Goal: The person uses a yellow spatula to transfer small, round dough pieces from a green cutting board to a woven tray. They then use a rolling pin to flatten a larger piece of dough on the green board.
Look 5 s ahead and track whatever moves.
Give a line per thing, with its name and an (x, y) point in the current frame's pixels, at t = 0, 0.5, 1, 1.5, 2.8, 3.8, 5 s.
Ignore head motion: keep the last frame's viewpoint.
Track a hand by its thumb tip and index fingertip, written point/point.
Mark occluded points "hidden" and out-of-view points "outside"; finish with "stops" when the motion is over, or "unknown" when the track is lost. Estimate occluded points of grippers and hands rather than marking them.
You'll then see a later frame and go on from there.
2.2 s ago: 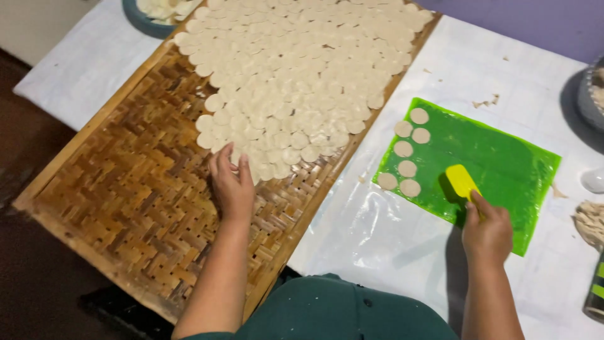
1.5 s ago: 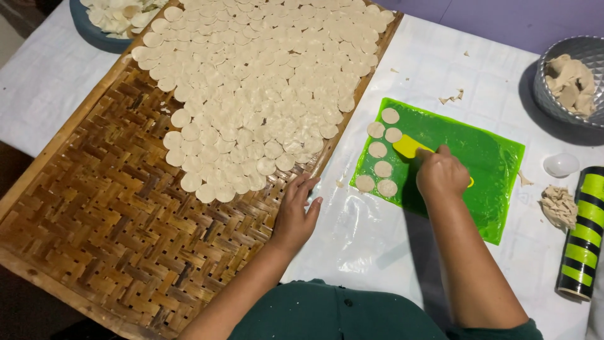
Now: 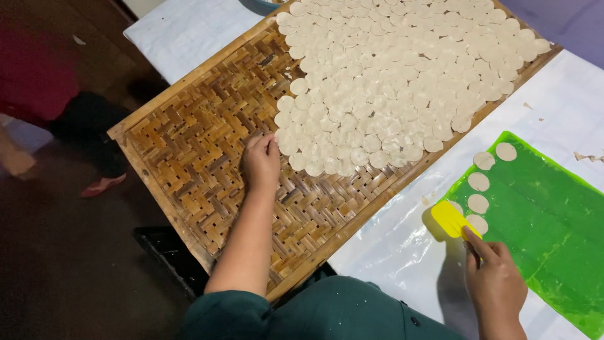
yellow spatula: (460, 227) (488, 235) (517, 257) (498, 250) (437, 234) (497, 227) (431, 226)
small round dough piece: (276, 139) (274, 136) (277, 125) stops
small round dough piece: (477, 225) (477, 225) (477, 225) (477, 225) (357, 166) (356, 167) hidden
small round dough piece: (478, 203) (478, 203) (478, 203) (478, 203) (478, 203) (478, 203) (385, 188)
left hand: (275, 140)/(273, 137) (273, 150)/(267, 129) (302, 146)/(279, 115) (376, 189)/(371, 153) (355, 175)/(357, 165) (356, 169)/(347, 160) (382, 187)/(383, 183)
right hand: (468, 248)/(466, 232) (497, 257)/(497, 247) (525, 276)/(524, 263) (509, 265)/(502, 252) (447, 258)/(445, 241) (509, 248)/(497, 230) (442, 250)/(437, 231)

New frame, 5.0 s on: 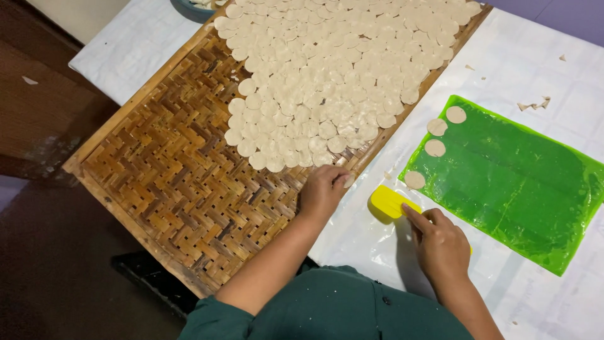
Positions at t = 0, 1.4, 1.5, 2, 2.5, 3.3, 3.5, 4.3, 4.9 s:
yellow spatula: (398, 206) (423, 195) (407, 200) (398, 205) (428, 199) (457, 164) (453, 160) (380, 201) (412, 193)
small round dough piece: (347, 178) (336, 159) (336, 159) (336, 159) (336, 159) hidden hidden hidden hidden
small round dough piece: (414, 179) (395, 179) (379, 188) (336, 180) (330, 172) (334, 160) stops
small round dough piece: (434, 147) (434, 147) (434, 147) (434, 147) (434, 147) (434, 147) (430, 147) (321, 180) (305, 172)
left hand: (345, 177)/(346, 173) (354, 171)/(363, 173) (359, 178)/(367, 183) (333, 180)/(332, 176) (323, 170)/(327, 164) (339, 175)/(341, 162) (343, 179)/(345, 169) (321, 189)/(316, 171) (306, 180)/(297, 154)
right hand: (412, 227)/(404, 210) (433, 213)/(426, 196) (422, 220)/(412, 203) (413, 226)/(405, 209) (438, 217)/(433, 204) (466, 175)/(458, 168) (464, 178)/(455, 164) (393, 220)/(385, 205) (422, 211)/(418, 198)

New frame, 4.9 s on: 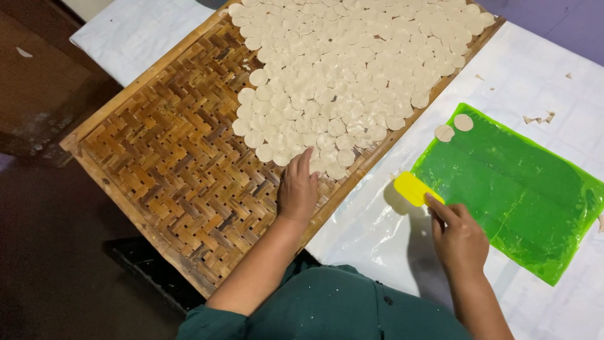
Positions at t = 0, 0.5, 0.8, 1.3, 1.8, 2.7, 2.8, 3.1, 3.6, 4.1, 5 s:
yellow spatula: (422, 195) (489, 149) (488, 139) (423, 160) (381, 196) (468, 170) (468, 160) (469, 144) (405, 169) (424, 176) (550, 233)
small round dough piece: (462, 122) (462, 122) (462, 122) (390, 153) (334, 190) (301, 162) hidden hidden hidden hidden hidden
small round dough piece: (444, 133) (444, 133) (444, 133) (444, 133) (444, 133) (444, 133) (444, 133) (446, 132) (374, 166) (373, 163) (387, 148)
left hand: (316, 174)/(310, 148) (315, 172)/(309, 154) (312, 170)/(307, 153) (340, 171)/(352, 171) (336, 189)/(336, 185) (298, 167)/(295, 152) (300, 165)/(297, 150) (312, 171)/(311, 157) (354, 164)/(366, 170) (370, 163)/(373, 158) (382, 156)/(384, 148)
right hand: (431, 213)/(427, 200) (499, 161)/(488, 157) (495, 151)/(488, 147) (430, 185)/(422, 168) (397, 218)/(387, 201) (474, 183)/(470, 177) (479, 174)/(468, 168) (476, 159)/(470, 152) (417, 194)/(408, 178) (425, 202)/(420, 188) (526, 266)/(541, 249)

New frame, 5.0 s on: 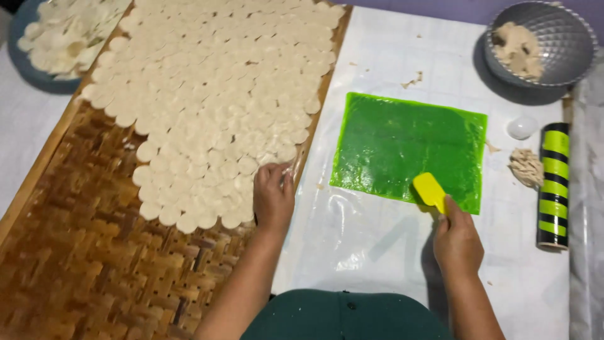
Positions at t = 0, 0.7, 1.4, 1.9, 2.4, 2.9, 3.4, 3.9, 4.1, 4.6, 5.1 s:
yellow spatula: (435, 196) (535, 173) stops
green and black striped rolling pin: (554, 186) (554, 186) (554, 186) (554, 186) (566, 176) (477, 131) (407, 126) (408, 138) (409, 123) (405, 142) (407, 159)
larger piece of dough: (526, 167) (502, 172) (422, 73) (404, 113) (409, 117) (414, 123) (414, 123) (414, 123) (414, 123) (414, 123) (410, 128)
left hand: (291, 177)/(289, 168) (337, 195)/(340, 187) (334, 194)/(333, 179) (350, 159)/(348, 142) (442, 135)/(436, 116) (410, 91)/(393, 65) (389, 101)/(383, 82) (390, 119)/(384, 100) (389, 90)/(384, 67) (386, 123)/(379, 101) (360, 162)/(381, 142)
right hand: (444, 216)/(448, 197) (498, 185)/(517, 158) (421, 84)/(425, 59) (400, 131)/(413, 99) (531, 194)/(588, 189) (488, 162)/(505, 133) (426, 105)/(443, 90) (428, 135)/(448, 116) (432, 97)/(443, 80) (427, 134)/(439, 115) (423, 116)/(425, 108)

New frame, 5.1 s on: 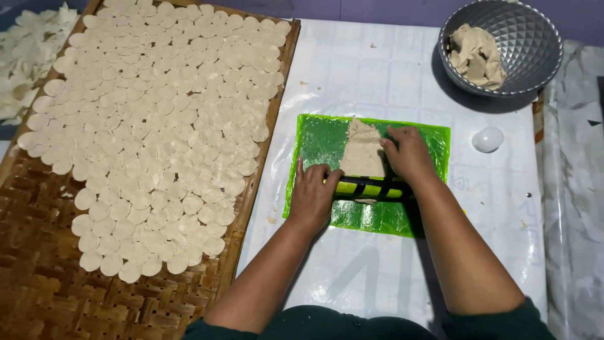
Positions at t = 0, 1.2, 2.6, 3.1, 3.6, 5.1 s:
green and black striped rolling pin: (366, 188) (368, 140) (367, 129) (360, 155) (367, 158) (357, 170)
left hand: (318, 193)/(338, 171) (341, 108)/(335, 89) (339, 97)/(328, 74) (333, 146)/(324, 120) (342, 114)/(324, 84) (324, 143)/(319, 114)
right hand: (382, 140)/(386, 129) (388, 108)/(402, 92) (388, 93)/(409, 77) (389, 151)/(413, 131) (394, 118)/(414, 97) (380, 141)/(393, 119)

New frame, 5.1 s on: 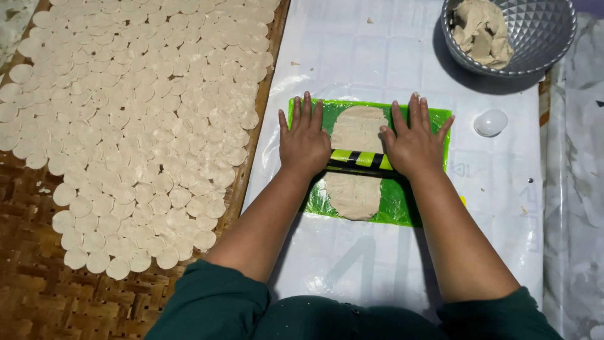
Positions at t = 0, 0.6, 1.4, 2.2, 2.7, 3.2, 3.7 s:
green and black striped rolling pin: (359, 162) (356, 189) (351, 234) (357, 150) (359, 152) (355, 138) (360, 101)
left hand: (322, 132)/(316, 100) (320, 168)/(315, 156) (302, 238)/(316, 220) (333, 122)/(324, 97) (337, 130)/(327, 104) (333, 125)/(326, 99) (331, 58)/(318, 38)
right hand: (383, 128)/(396, 104) (386, 177)/(406, 153) (381, 250)/(386, 219) (377, 137)/(400, 108) (379, 147)/(391, 120) (377, 125)/(393, 100) (393, 46)/(401, 49)

